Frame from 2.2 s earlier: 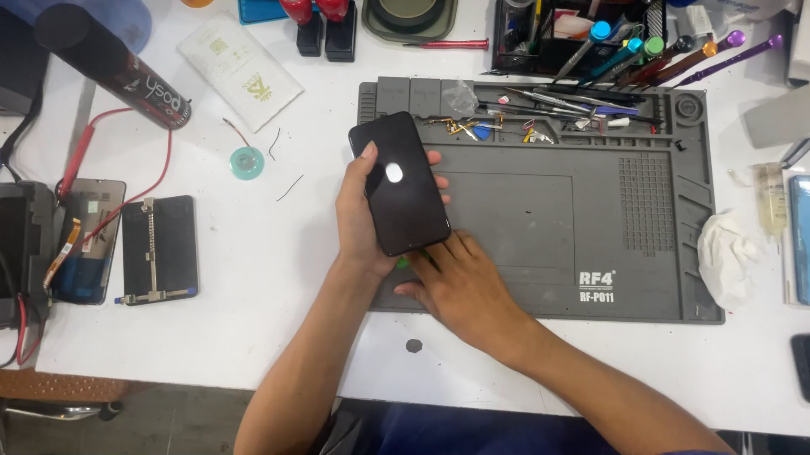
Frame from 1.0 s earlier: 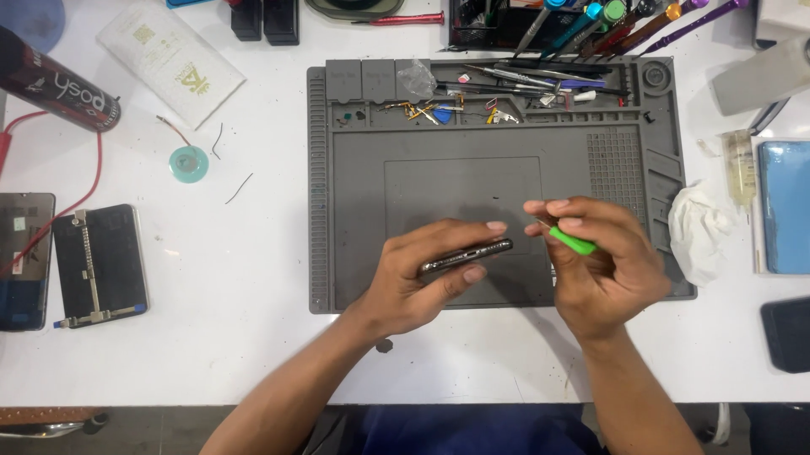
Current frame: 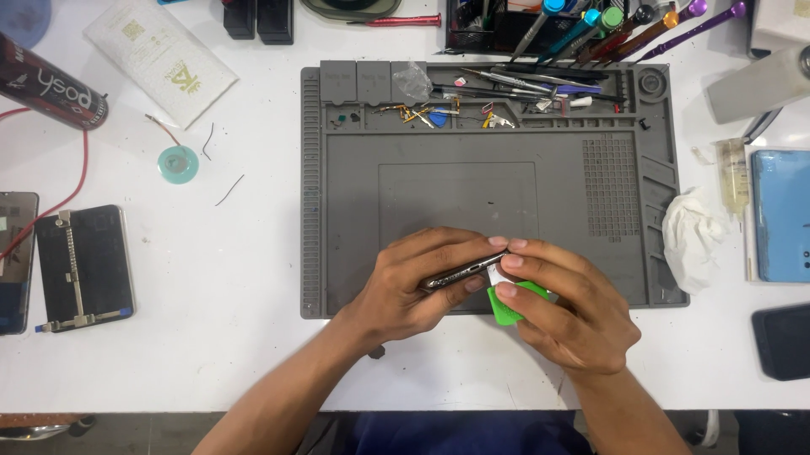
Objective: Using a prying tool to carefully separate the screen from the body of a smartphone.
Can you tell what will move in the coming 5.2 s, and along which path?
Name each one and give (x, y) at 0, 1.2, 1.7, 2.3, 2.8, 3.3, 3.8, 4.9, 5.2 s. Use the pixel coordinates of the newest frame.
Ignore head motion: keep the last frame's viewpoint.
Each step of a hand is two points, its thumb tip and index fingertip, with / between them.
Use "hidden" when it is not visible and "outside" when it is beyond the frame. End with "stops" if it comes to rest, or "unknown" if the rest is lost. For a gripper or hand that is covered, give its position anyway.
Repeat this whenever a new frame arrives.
black smartphone: (464, 270) (466, 275) (464, 278) (463, 281) (467, 277) (469, 275) (464, 283) (465, 292) (468, 288)
green pry tool with metal blade: (514, 296) (509, 295) (512, 292) (513, 292) (501, 319) (487, 321) (480, 318) (497, 316) (509, 301)
left hand: (486, 275)/(504, 243) (485, 280)/(499, 248) (488, 288)/(502, 253) (487, 293)/(503, 256) (486, 288)/(504, 253) (479, 280)/(504, 252) (485, 290)/(506, 257) (496, 315)/(509, 263) (444, 278)/(471, 257)
right hand: (515, 290)/(496, 295) (510, 273)/(503, 271) (510, 272)/(503, 272) (525, 258)/(504, 271) (526, 287)/(499, 291) (515, 283)/(490, 293) (507, 280)/(482, 288) (514, 284)/(492, 289) (519, 275)/(500, 277)

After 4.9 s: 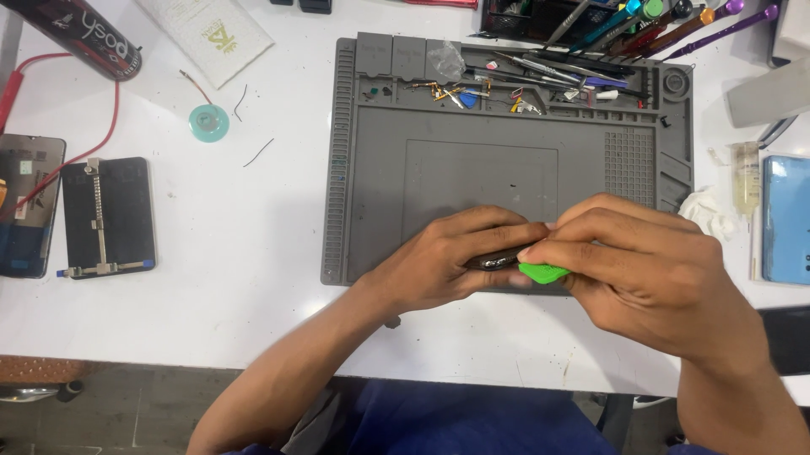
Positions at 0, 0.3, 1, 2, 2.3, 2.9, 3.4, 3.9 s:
black smartphone: (496, 259) (507, 250) (491, 245) (484, 233) (489, 235) (478, 261) (483, 252) (540, 280)
green pry tool with metal blade: (542, 270) (553, 259) (534, 257) (585, 193) (566, 202) hidden hidden (559, 201)
left hand: (524, 284)/(544, 232) (485, 238)/(514, 219) (484, 251)/(502, 234) (431, 245)/(408, 242) (435, 245)/(410, 245) (445, 265)/(479, 253) (477, 296)/(468, 177) (542, 285)/(561, 256)
right hand: (548, 251)/(530, 252) (554, 243)/(539, 241) (545, 236)/(522, 235) (564, 212)/(575, 183) (555, 212)/(576, 159) (506, 270)/(524, 268) (517, 267)/(527, 272) (572, 293)/(587, 296)

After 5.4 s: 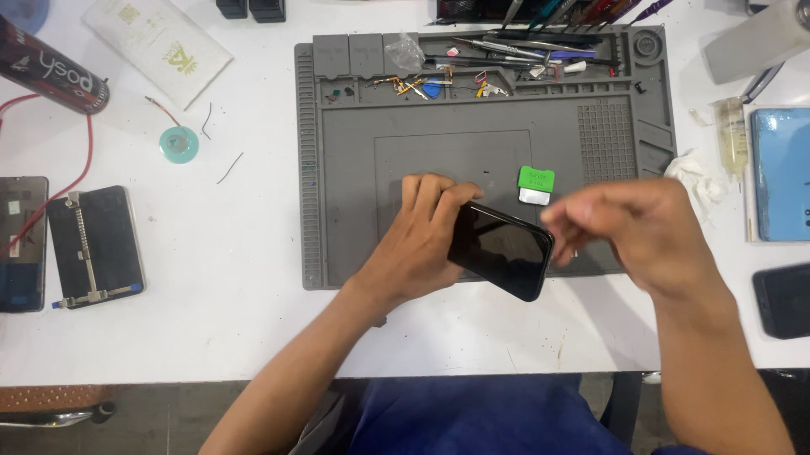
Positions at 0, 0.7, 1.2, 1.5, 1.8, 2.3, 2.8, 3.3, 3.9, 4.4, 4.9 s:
black smartphone: (491, 248) (413, 212) (409, 213) (416, 220) (423, 215) (419, 203) (427, 204) (424, 208) (397, 210) (391, 215) (413, 213)
small blue plastic pick: (432, 90) (435, 79) (449, 115) (460, 142) (484, 170) (486, 174) (481, 184) (495, 189) (475, 218) (470, 236) (495, 232)
left hand: (466, 237)/(478, 198) (376, 205)/(394, 159) (387, 214)/(393, 160) (392, 229)/(406, 161) (384, 224)/(406, 161) (399, 228)/(403, 154) (399, 224)/(401, 158) (405, 192)/(401, 163) (353, 157)/(369, 146) (374, 167)/(365, 138) (358, 157)/(356, 153)
right hand: (570, 209)/(551, 213) (429, 82)/(450, 82) (458, 85)/(478, 91) (470, 157)/(481, 156) (498, 177)/(501, 177) (492, 188)/(505, 177) (485, 196)/(491, 176) (492, 200)/(499, 184) (472, 226)/(471, 209) (461, 245)/(459, 224) (482, 238)/(485, 215)

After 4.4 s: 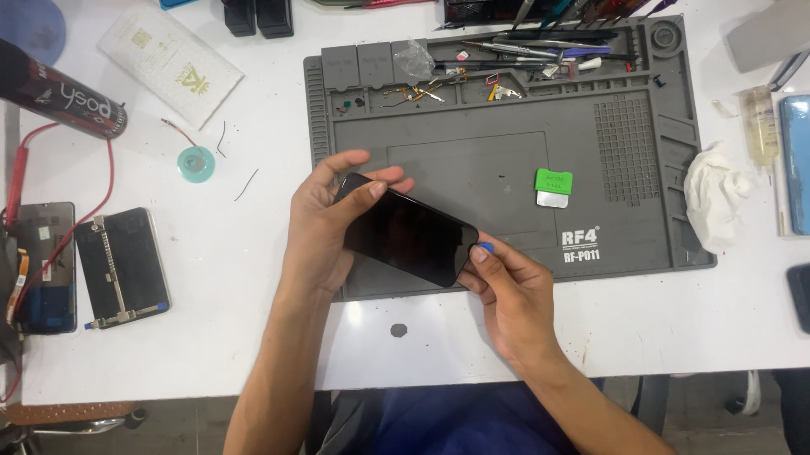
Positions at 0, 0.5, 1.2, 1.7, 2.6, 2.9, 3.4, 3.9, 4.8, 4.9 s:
black smartphone: (405, 233) (427, 230) (428, 227) (409, 220) (405, 221) (405, 221) (413, 227) (414, 232) (421, 235) (423, 236)
small blue plastic pick: (486, 248) (508, 247) (504, 250) (483, 270) (492, 263) (486, 267) (483, 266) (485, 273) (486, 257) (489, 257)
left hand: (387, 187)/(375, 157) (370, 178)/(368, 173) (380, 183)/(376, 168) (412, 188)/(407, 182) (420, 199)/(406, 190) (426, 201)/(416, 192) (439, 209)/(419, 192) (446, 209)/(428, 199) (463, 214)/(438, 203) (465, 214)/(440, 203)
right hand: (477, 255)/(473, 233) (498, 249)/(500, 225) (495, 253)/(497, 230) (472, 271)/(469, 243) (481, 265)/(478, 246) (475, 272)/(469, 248) (484, 273)/(470, 246) (478, 280)/(484, 265) (477, 263)/(482, 256) (476, 262)/(481, 255)

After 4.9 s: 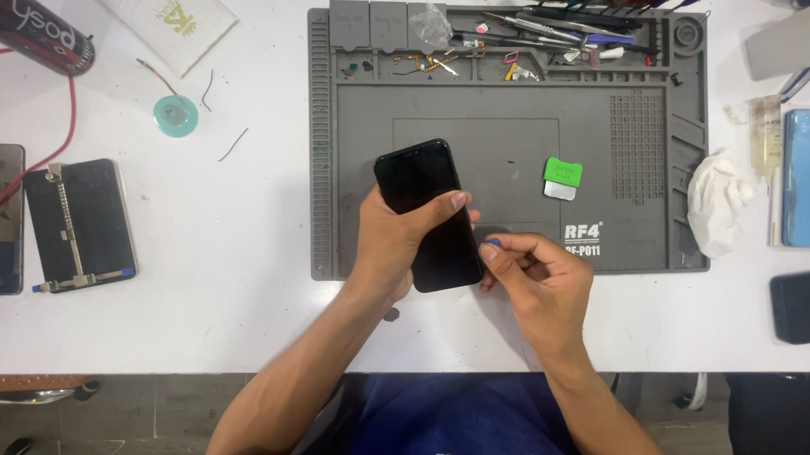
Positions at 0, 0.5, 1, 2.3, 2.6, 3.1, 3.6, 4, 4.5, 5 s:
black smartphone: (430, 216) (429, 217) (473, 159) (466, 182) stops
small blue plastic pick: (494, 244) (490, 242) (525, 169) (518, 192) (517, 187) (519, 182) (518, 170) (518, 178) (515, 189) (519, 169)
left hand: (479, 195)/(451, 182) (472, 193)/(447, 183) (532, 127)/(497, 127) (509, 156)/(484, 152) (500, 159)/(482, 152) (510, 162)/(485, 156) (506, 156)/(481, 155) (502, 149)/(478, 153) (500, 142)/(478, 150) (505, 143)/(485, 154)
right hand: (481, 248)/(486, 242) (480, 246)/(483, 238) (512, 169)/(517, 166) (509, 196)/(516, 190) (508, 189)/(515, 183) (507, 182)/(513, 178) (510, 175)/(517, 168) (508, 181)/(516, 175) (506, 190)/(515, 183) (512, 173)/(519, 166)

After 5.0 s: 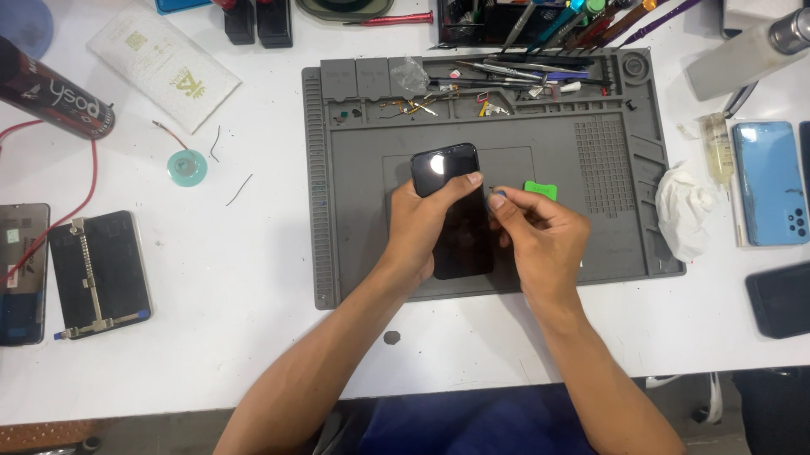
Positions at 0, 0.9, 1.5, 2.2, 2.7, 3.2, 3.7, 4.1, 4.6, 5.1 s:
black smartphone: (453, 211) (455, 214) (456, 219) (456, 220) (456, 222) (447, 210) (432, 201) (464, 178) (478, 259) (477, 253)
small blue plastic pick: (497, 195) (500, 185) (502, 171) (503, 169) (498, 157) (496, 201) (510, 222) (537, 182) (525, 188) (509, 187)
left hand: (481, 173)/(465, 184) (469, 163)/(470, 185) (475, 170)/(475, 192) (475, 172)/(473, 191) (472, 168)/(470, 192) (451, 159)/(448, 181) (412, 151)/(422, 168) (435, 146)/(450, 157) (494, 239)/(498, 235) (503, 182)/(518, 227)
right hand: (491, 198)/(497, 192) (491, 188)/(499, 182) (493, 173)/(500, 168) (494, 167)/(502, 163) (488, 155)/(496, 152) (485, 202)/(491, 197) (503, 228)/(502, 221) (534, 184)/(535, 181) (518, 193)/(520, 183) (505, 196)/(505, 181)

